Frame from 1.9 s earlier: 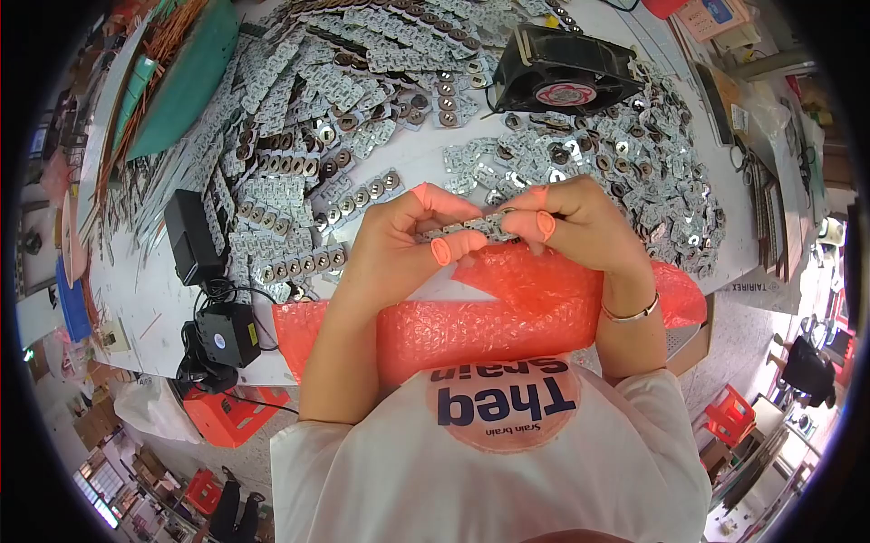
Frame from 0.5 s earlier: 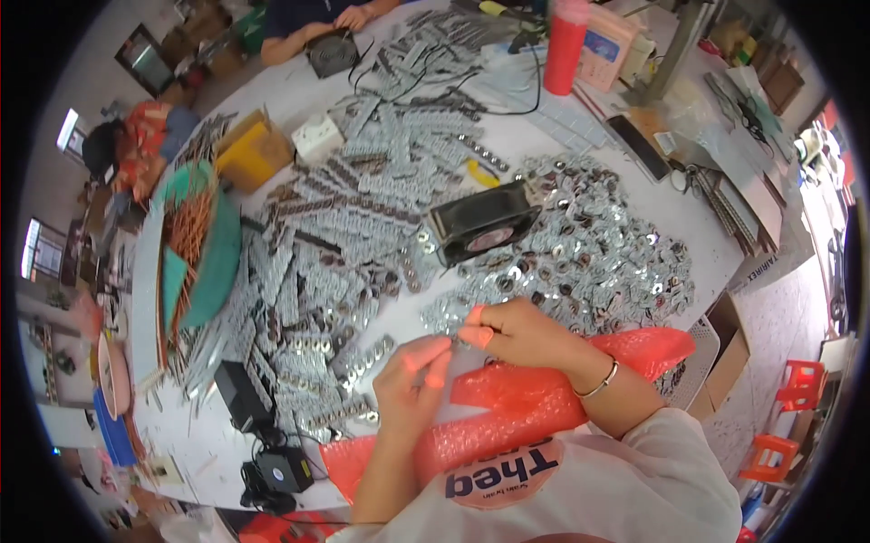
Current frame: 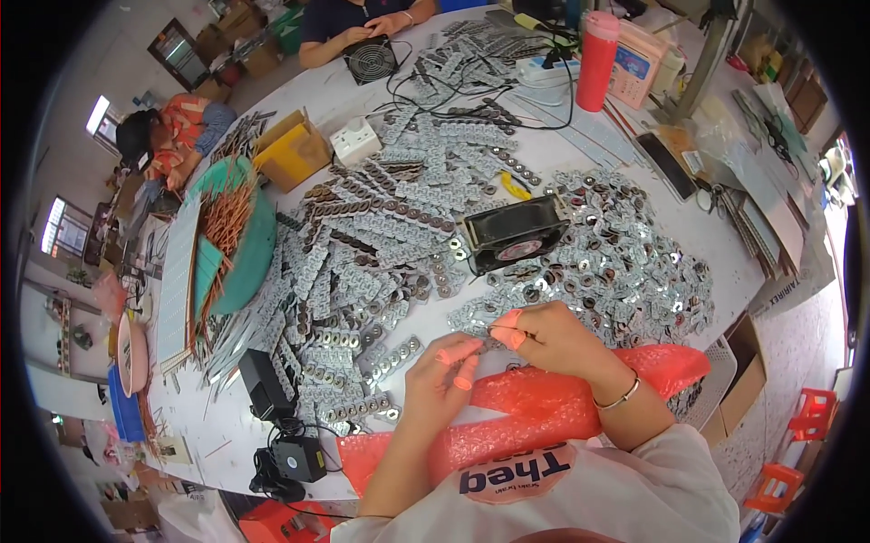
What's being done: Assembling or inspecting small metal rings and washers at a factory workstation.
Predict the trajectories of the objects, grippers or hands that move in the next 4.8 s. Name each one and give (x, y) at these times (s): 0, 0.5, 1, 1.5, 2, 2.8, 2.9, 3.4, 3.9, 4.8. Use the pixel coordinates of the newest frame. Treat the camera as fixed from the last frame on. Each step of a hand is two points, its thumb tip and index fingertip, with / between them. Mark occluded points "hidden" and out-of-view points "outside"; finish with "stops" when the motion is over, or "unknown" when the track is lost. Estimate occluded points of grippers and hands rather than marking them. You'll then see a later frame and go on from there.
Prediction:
metal strip with round washers: (483, 342) (464, 366) (462, 357) (469, 357) (471, 350) (469, 363) (476, 354) (484, 348) (483, 340) (473, 358)
right hand: (500, 340)/(499, 334) (496, 360)/(497, 357) (492, 341)/(499, 344) (489, 343)/(498, 351) (501, 335)/(511, 337) (503, 338)/(505, 350) (501, 333)/(505, 344) (497, 336)/(503, 344) (507, 329)/(507, 327) (501, 340)/(502, 353)

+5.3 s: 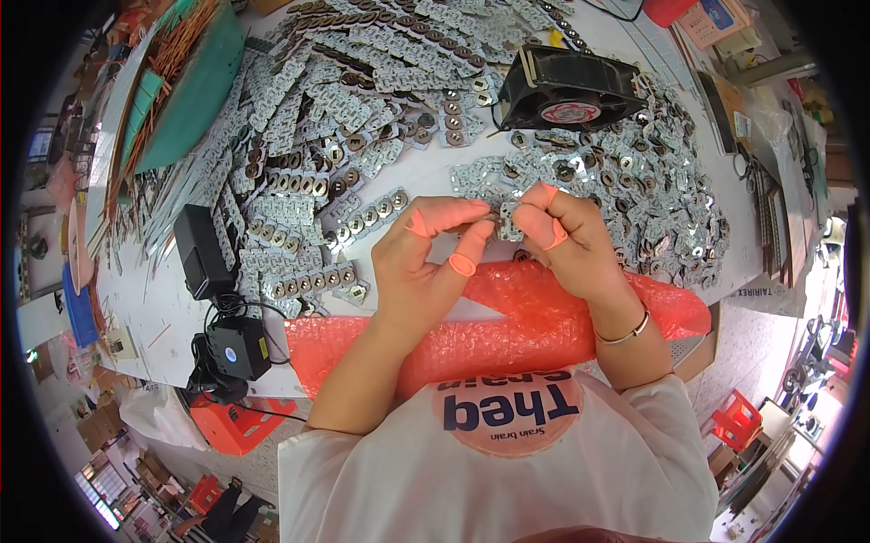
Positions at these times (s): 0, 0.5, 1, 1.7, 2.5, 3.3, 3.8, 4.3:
metal strip with round washers: (370, 216) (370, 216) (370, 216) (370, 216) (431, 210) (467, 226) (472, 257) (483, 232)
left hand: (480, 234)/(475, 214) (490, 233)/(491, 215) (490, 241)/(495, 208) (504, 254)/(482, 225) (439, 236)/(422, 205) (458, 221)/(464, 209) (475, 261)/(468, 250) (479, 244)/(475, 230)
right hand: (515, 218)/(513, 228) (518, 211)/(523, 216) (513, 222)/(513, 233) (520, 205)/(520, 222) (506, 233)/(490, 232) (535, 225)/(525, 224) (503, 255)/(512, 256) (511, 227)/(522, 233)

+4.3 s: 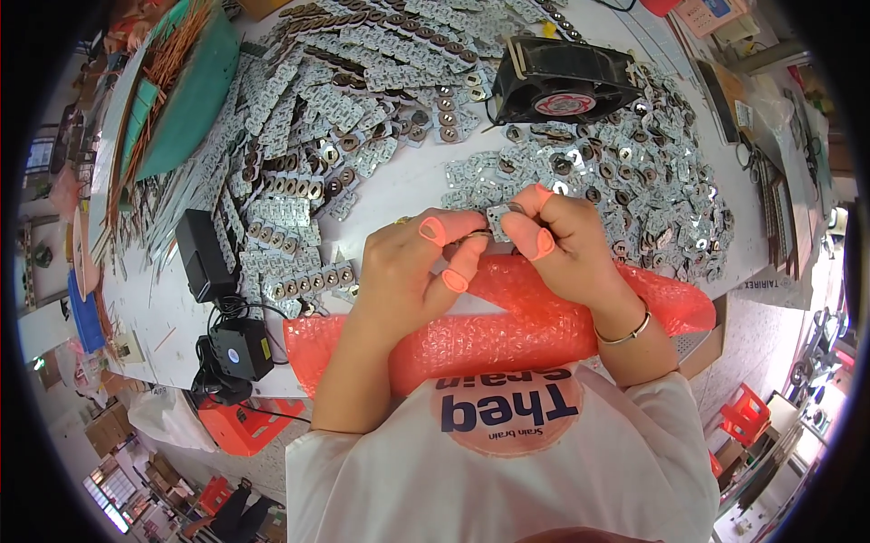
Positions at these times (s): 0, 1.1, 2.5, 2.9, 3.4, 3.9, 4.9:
metal strip with round washers: (478, 228) (468, 237) (492, 225) (501, 218) (473, 226) (471, 229) (467, 210)
left hand: (475, 241)/(471, 226) (472, 248)/(472, 221) (483, 236)/(484, 215) (482, 224)/(490, 201) (483, 226)/(476, 209) (476, 232)/(471, 208) (469, 219)/(467, 191)
right hand: (508, 222)/(520, 229) (520, 234)/(512, 221) (518, 209)/(523, 221) (525, 205)/(520, 199) (508, 224)/(509, 225) (516, 200)/(517, 211) (517, 198)/(517, 205)

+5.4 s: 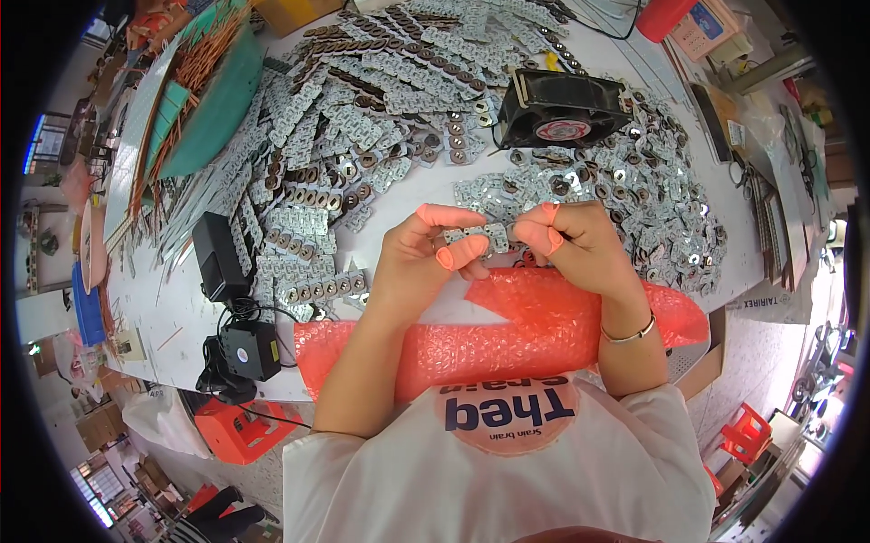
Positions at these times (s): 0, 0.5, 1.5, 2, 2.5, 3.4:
metal strip with round washers: (478, 239) (485, 255) (496, 231) (494, 226) (491, 228) (489, 248)
left hand: (482, 242)/(476, 220) (490, 264)/(477, 237) (481, 247)/(480, 231) (479, 243)/(473, 223) (479, 234)/(477, 208) (483, 253)/(480, 231)
right hand: (521, 233)/(522, 240) (531, 232)/(521, 251) (510, 222)/(510, 236) (519, 220)/(519, 218) (523, 229)/(518, 227) (532, 237)/(527, 261)

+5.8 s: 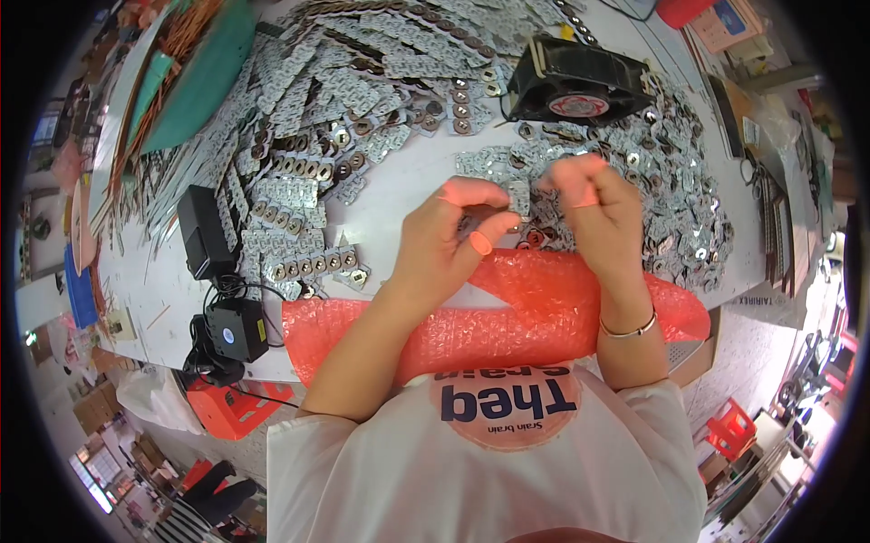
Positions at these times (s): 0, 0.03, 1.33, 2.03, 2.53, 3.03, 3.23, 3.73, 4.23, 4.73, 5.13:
short metal strip with washers: (461, 109) (461, 109) hidden hidden (478, 185) (479, 188) (486, 195) (500, 237) (507, 213) (514, 211) (506, 209)
long silver metal strip: hidden hidden (476, 118) (460, 139) stops
left hand: (510, 223)/(497, 198) (510, 220)/(499, 195) (427, 179)/(439, 153) (432, 192)/(442, 168) (465, 204)/(465, 186) (472, 204)/(455, 157) (475, 207)/(466, 163) (478, 237)/(484, 211) (482, 225)/(483, 201) (486, 225)/(487, 202) (492, 223)/(491, 201)
right hand: (554, 174)/(547, 186) (563, 169)/(555, 180) (495, 225)/(510, 219) (493, 226)/(496, 212) (507, 207)/(508, 206) (525, 197)/(517, 204) (521, 200)/(515, 203) (521, 230)/(519, 244) (517, 212)/(521, 220) (523, 200)/(526, 216) (537, 199)/(538, 203)

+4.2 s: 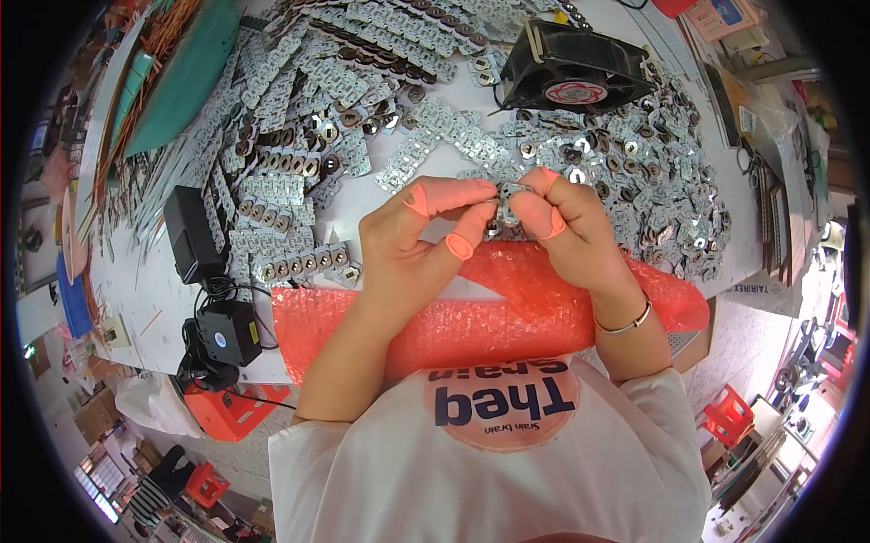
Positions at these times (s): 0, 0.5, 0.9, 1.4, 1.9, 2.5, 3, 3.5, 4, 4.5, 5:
long silver metal strip: (462, 134) (462, 134) (462, 134) (462, 134) (462, 134) (467, 134) (456, 137) (474, 195) (468, 218) (465, 225) (472, 259)
left hand: (478, 218)/(479, 193) (482, 218)/(483, 194) (488, 215)/(487, 193) (488, 223)/(494, 194) (499, 231)/(490, 197) (450, 175)/(453, 144) (470, 182)/(429, 128) (473, 205)/(468, 160) (470, 227)/(465, 195) (477, 233)/(468, 214) (487, 265)/(487, 249)
right hand: (514, 204)/(519, 211) (521, 191)/(523, 208) (534, 190)/(536, 194) (517, 204)/(519, 216) (525, 187)/(519, 201) (524, 170)/(527, 163) (506, 189)/(506, 184) (511, 200)/(511, 199) (527, 205)/(524, 203) (526, 214)/(526, 218) (520, 242)/(521, 249)

